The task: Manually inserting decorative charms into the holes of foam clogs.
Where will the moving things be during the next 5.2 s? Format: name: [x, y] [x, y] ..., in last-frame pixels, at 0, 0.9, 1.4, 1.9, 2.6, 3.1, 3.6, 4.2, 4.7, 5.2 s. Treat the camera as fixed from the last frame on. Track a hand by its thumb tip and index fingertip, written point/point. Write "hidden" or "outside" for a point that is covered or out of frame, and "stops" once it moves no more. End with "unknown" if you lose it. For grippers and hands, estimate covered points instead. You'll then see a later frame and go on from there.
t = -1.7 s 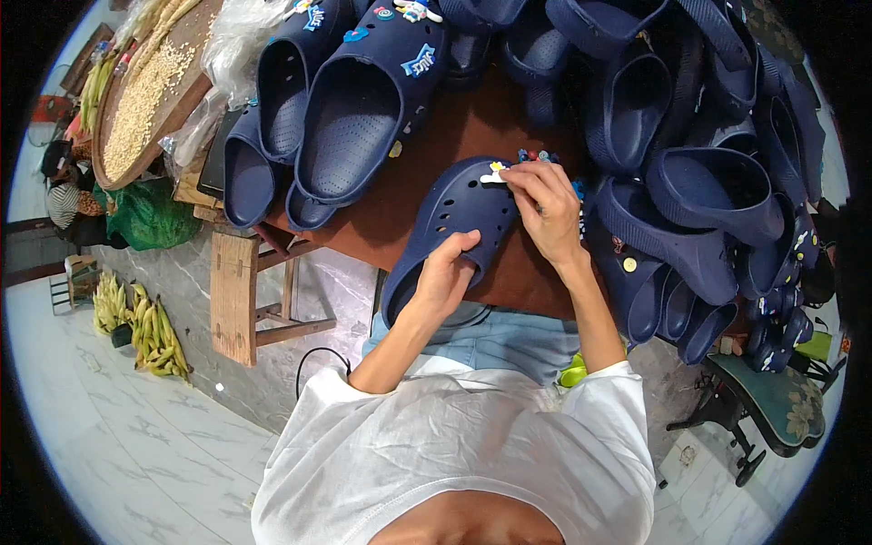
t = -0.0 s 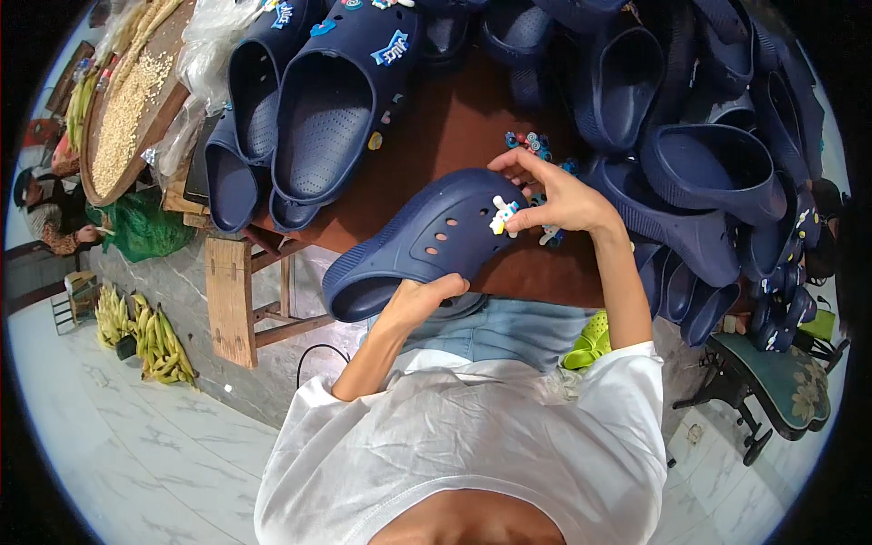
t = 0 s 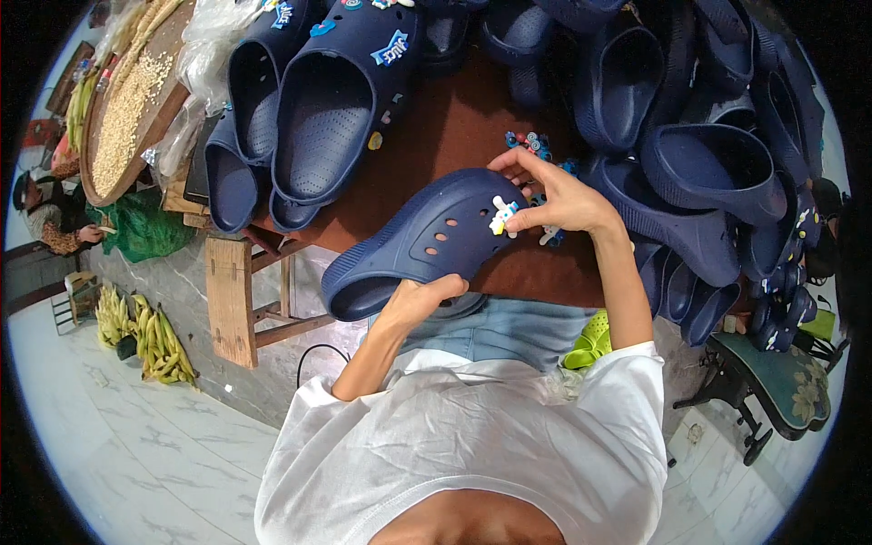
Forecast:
navy foam clog: [425, 243] [428, 236] [427, 236] [441, 231] [449, 211] [446, 212] [449, 212] [448, 224] [446, 229] [451, 221]
white long-eared character charm: [503, 214] [477, 194] [471, 190] [473, 185] [462, 164] [467, 162] [474, 164] [470, 178] [461, 186] [463, 172]
blue Alice banner charm: hidden hidden hidden hidden hidden [516, 215] [489, 208] [489, 228] [481, 236] [478, 220]
left hand: [461, 285]/[454, 249] [439, 251]/[442, 225] [431, 244]/[441, 216] [429, 230]/[439, 210] [436, 220]/[441, 204] [446, 215]/[451, 204] [456, 228]/[463, 214] [465, 255]/[469, 237] [453, 262]/[458, 242] [453, 244]/[457, 225]
right hand: [504, 227]/[493, 171] [491, 205]/[483, 179] [485, 198]/[479, 178] [497, 178]/[491, 159] [543, 207]/[549, 191] [531, 211]/[526, 204] [493, 215]/[499, 208] [495, 226]/[500, 226] [486, 233]/[490, 235] [500, 231]/[507, 218]

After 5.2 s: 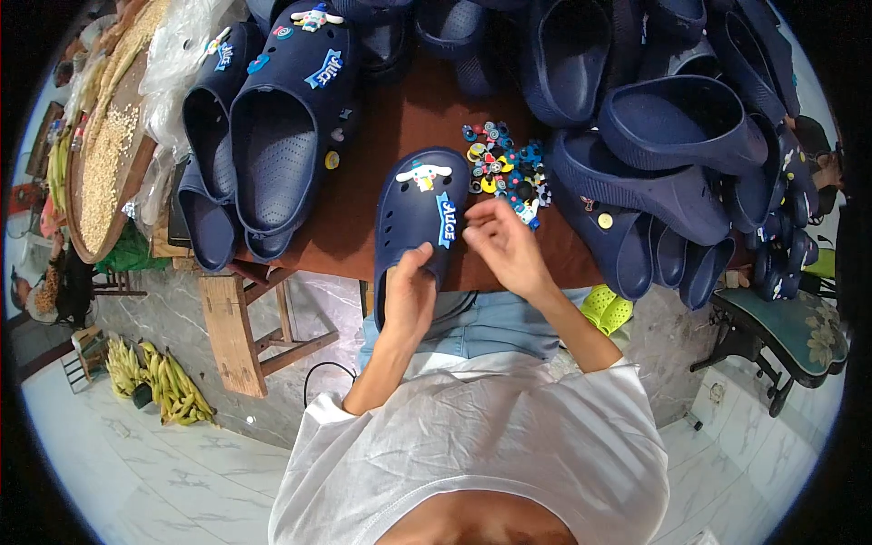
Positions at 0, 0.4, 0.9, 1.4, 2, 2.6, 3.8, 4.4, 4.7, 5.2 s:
navy foam clog: [420, 225] [416, 225] [417, 225] [406, 230] [398, 240] [400, 242] [392, 255] [396, 250] [407, 234] [420, 227]
white long-eared character charm: [424, 174] [423, 175] [433, 177] [436, 172] [464, 177] hidden hidden hidden [432, 195] [443, 185]
blue Alice banner charm: [447, 219] [448, 221] [453, 224] [454, 220] hidden hidden hidden hidden [438, 247] [446, 239]
small blue charm: hidden hidden hidden [494, 194] [432, 201] [440, 208] [434, 229] [408, 224] [383, 217] [393, 206]
left hand: [424, 248]/[427, 228] [416, 248]/[420, 229] [424, 247]/[424, 231] [413, 237]/[414, 220] [448, 248]/[441, 221] [461, 258]/[457, 229] [437, 262]/[426, 238] [397, 259]/[400, 240] [376, 250]/[384, 226] [381, 250]/[394, 223]
right hand: [470, 227]/[476, 212] [535, 199]/[527, 160] [525, 183]/[521, 171] [499, 199]/[506, 189] [444, 219]/[438, 202] [450, 210]/[450, 196] [443, 231]/[438, 178] [424, 231]/[427, 204] [536, 219]/[539, 210] [529, 217]/[530, 206]

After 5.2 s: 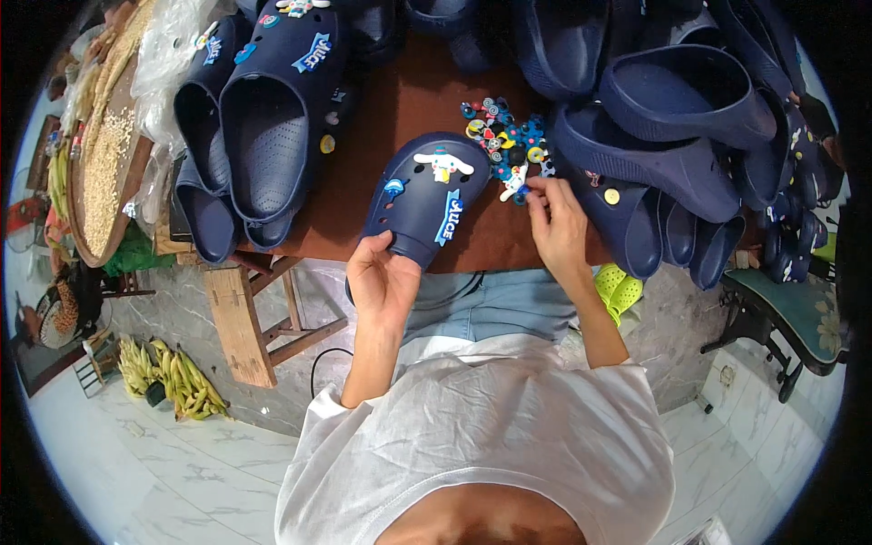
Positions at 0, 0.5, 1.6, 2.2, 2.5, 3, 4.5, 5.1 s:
navy foam clog: [422, 207] [420, 213] [398, 216] [405, 209] [411, 210] [412, 206] [378, 164] [393, 146]
white long-eared character charm: [444, 163] [457, 167] [478, 162] [482, 164] [487, 168] [490, 169] [414, 95] [408, 90]
blue Alice banner charm: [450, 218] [461, 221] hidden hidden hidden hidden [428, 140] [421, 127]
small blue charm: [394, 187] [406, 189] [445, 183] [445, 184] [448, 188] [446, 185] [373, 118] [375, 116]
round yellow charm: hidden hidden [453, 214] [430, 218] [432, 220] [433, 216] [365, 141] [370, 138]
left hand: [382, 231]/[395, 204] [378, 229]/[400, 202] [430, 235]/[437, 218] [431, 224]/[435, 209] [435, 224]/[436, 212] [426, 220]/[426, 204] [361, 170]/[368, 163] [380, 242]/[372, 213]
right hand: [535, 195]/[536, 184] [540, 165]/[543, 154] [462, 227]/[455, 201] [450, 228]/[440, 209] [451, 234]/[437, 214] [449, 232]/[443, 208] [425, 219]/[434, 163] [392, 195]/[439, 150]

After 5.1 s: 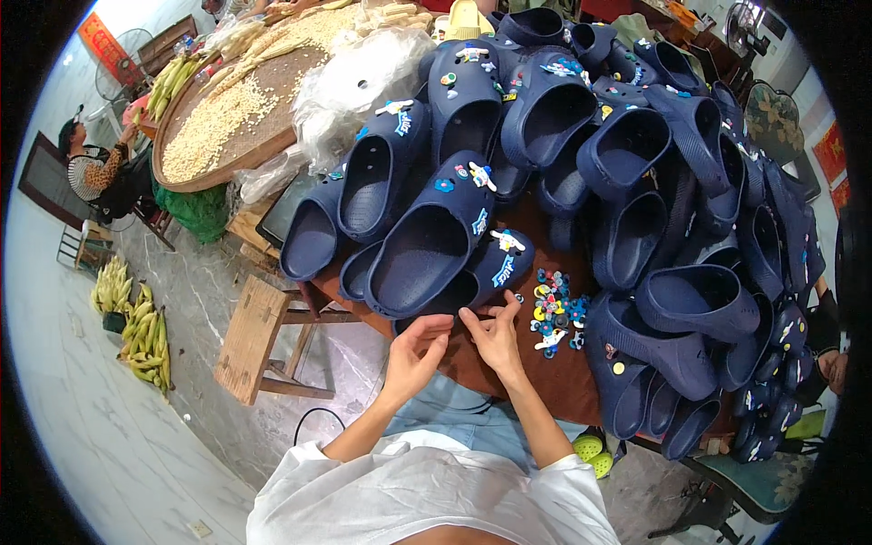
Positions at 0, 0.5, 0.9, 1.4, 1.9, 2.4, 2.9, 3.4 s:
navy foam clog: [477, 277] [473, 289] [483, 312] [492, 318] [507, 326] [516, 331] [509, 335] [505, 337]
white long-eared character charm: [507, 241] [508, 239] [520, 253] [533, 258] [551, 265] [558, 275] [549, 276] [544, 278]
blue Alice banner charm: [503, 272] [512, 274] [531, 285] [546, 292] [561, 298] [557, 305] [554, 311] [551, 317]
small blue charm: [478, 249] [475, 248] [497, 266] [510, 270] [529, 276] [537, 287] [525, 291] [517, 291]
round yellow charm: [468, 263] [466, 262] [498, 284] [509, 288] [529, 295] [538, 308] [524, 312] [513, 312]
navy foam clog with charms: [432, 236] [425, 229] [435, 221] [441, 230] [455, 253] [418, 206] [561, 73] [614, 78]
left hand: [445, 341]/[448, 318] [411, 302]/[413, 284] [415, 288]/[423, 274] [426, 298]/[433, 284] [399, 305]/[414, 270] [340, 261]/[358, 241] [495, 75]/[510, 44] [593, 62]/[589, 43]
right hand: [462, 312]/[505, 295] [474, 313]/[513, 293] [502, 337]/[521, 307] [511, 344]/[529, 309] [526, 350]/[541, 317] [532, 364]/[546, 330] [524, 363]/[549, 328] [519, 364]/[549, 337]

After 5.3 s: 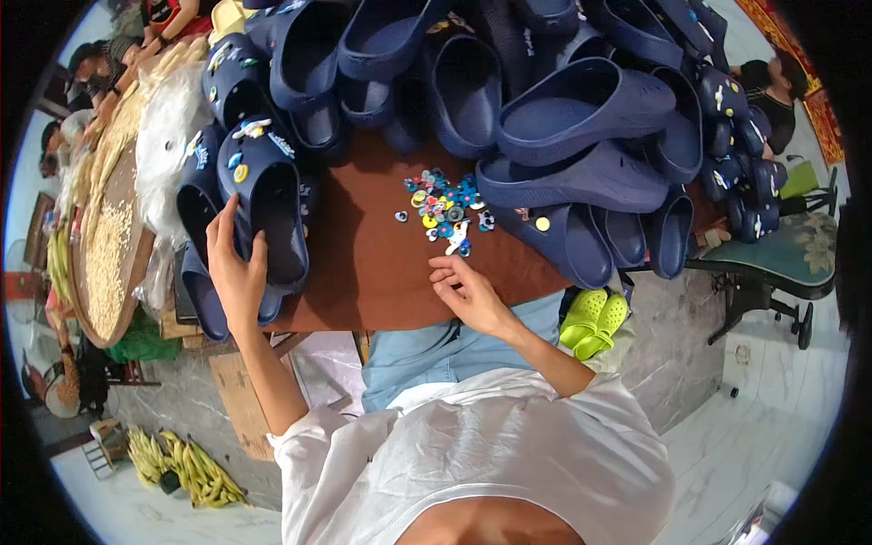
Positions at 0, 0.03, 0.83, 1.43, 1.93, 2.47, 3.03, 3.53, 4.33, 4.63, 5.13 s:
navy foam clog: [263, 202] [264, 201] [272, 208] [280, 213] [175, 210] [216, 110] [230, 122] [250, 156] stops
white long-eared character charm: [251, 129] [252, 129] [249, 140] [250, 142] [145, 146] hidden hidden hidden hidden hidden hidden
blue Alice banner charm: [282, 144] [282, 144] [272, 158] [266, 158] [147, 160] [173, 128] [203, 98] [197, 101] [197, 101] [197, 101] hidden
small blue charm: [234, 159] [236, 159] [232, 171] [233, 180] hidden hidden hidden hidden hidden hidden hidden
round yellow charm: [240, 173] [241, 172] [235, 184] [232, 195] hidden hidden hidden hidden hidden hidden hidden
plain navy foam clog: [586, 109] [586, 109] [586, 109] [586, 109] [586, 109] [586, 109] [586, 109] [586, 109] [528, 136] [372, 261] [348, 282]
left hand: [258, 233]/[235, 194] [260, 233]/[235, 195] [245, 234]/[230, 199] [243, 244]/[228, 214] [153, 243]/[140, 223] [190, 142]/[172, 130] [215, 151]/[176, 130] [455, 172]/[467, 126] [457, 255]/[449, 226] [366, 363]/[355, 348] [378, 361]/[365, 346]
right hand: [438, 288]/[436, 262] [438, 288]/[435, 263] [447, 284]/[442, 263] [449, 281]/[442, 261] [451, 282]/[445, 265] [448, 281]/[442, 266] [451, 280]/[445, 265] [512, 246]/[506, 235] [539, 219]/[551, 193] [514, 242]/[508, 229] [453, 266]/[457, 223]

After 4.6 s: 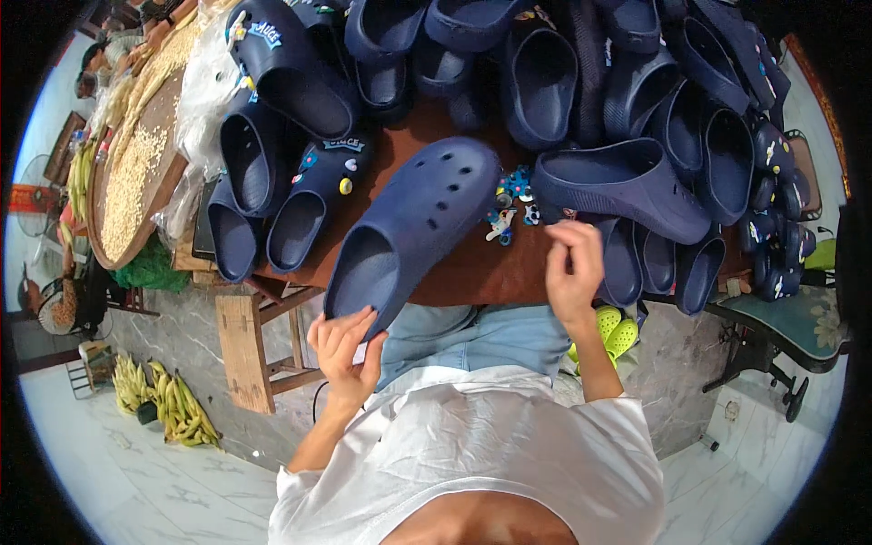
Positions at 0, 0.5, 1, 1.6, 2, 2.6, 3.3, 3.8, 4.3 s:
plain navy foam clog: [411, 232] [378, 249] [380, 238] [415, 244] [419, 244] hidden hidden hidden hidden
white long-eared character charm: [501, 225] [501, 225] [501, 225] [509, 221] [471, 206] [437, 208] [441, 217] [442, 221] [435, 227]
left hand: [383, 334]/[376, 316] [391, 334]/[381, 317] [402, 263]/[393, 244] [419, 291]/[419, 260] [398, 228]/[411, 210] unknown
right hand: [554, 242]/[552, 228] [485, 254]/[499, 213] [516, 241]/[519, 228] [517, 227]/[523, 220] [482, 203]/[480, 194] [446, 206]/[444, 191] [446, 213]/[438, 187] [446, 216]/[440, 192] [446, 213]/[441, 201]

